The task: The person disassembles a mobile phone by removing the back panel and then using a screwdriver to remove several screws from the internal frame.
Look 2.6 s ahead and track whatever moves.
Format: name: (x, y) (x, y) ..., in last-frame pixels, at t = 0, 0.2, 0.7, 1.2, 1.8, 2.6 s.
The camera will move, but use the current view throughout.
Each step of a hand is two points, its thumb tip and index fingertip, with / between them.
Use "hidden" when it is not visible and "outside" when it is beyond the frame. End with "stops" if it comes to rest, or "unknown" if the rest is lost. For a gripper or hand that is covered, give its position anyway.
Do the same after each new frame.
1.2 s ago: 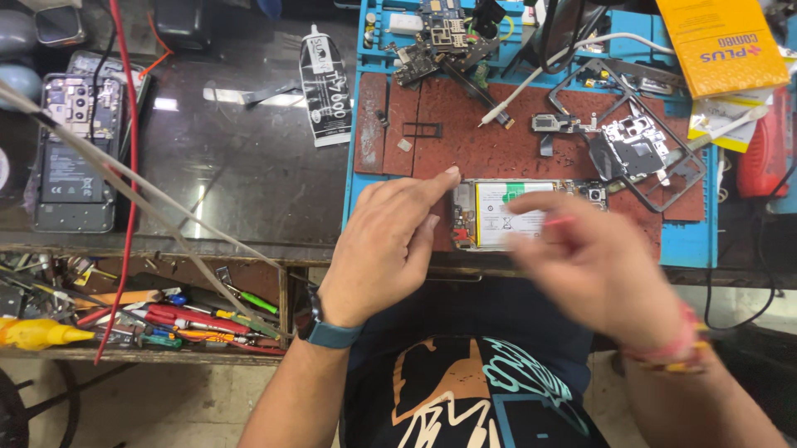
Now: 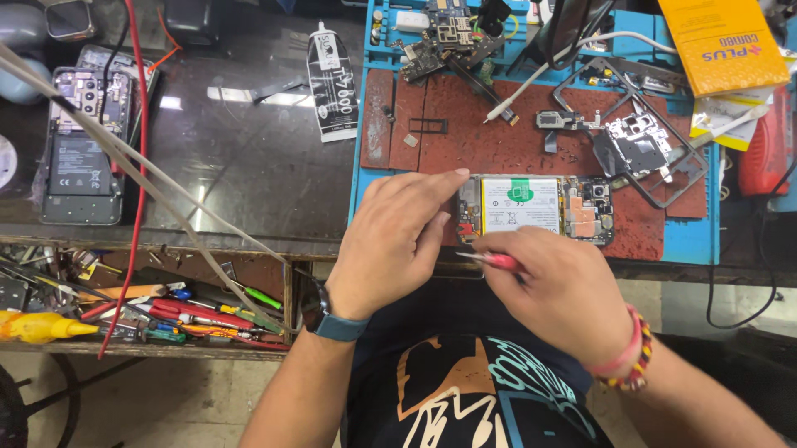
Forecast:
small red-handled screwdriver: (498, 260) (483, 245) (479, 217) (487, 276) (612, 156) (661, 91)
left hand: (443, 221)/(462, 171) (443, 222)/(462, 174) (441, 218)/(460, 171) (441, 222)/(462, 177) (443, 227)/(463, 174) (472, 264)/(467, 162)
right hand: (491, 264)/(488, 247) (474, 246)/(470, 234) (476, 248)/(482, 230) (483, 273)/(466, 238) (600, 187)/(604, 163) (641, 152)/(660, 125)

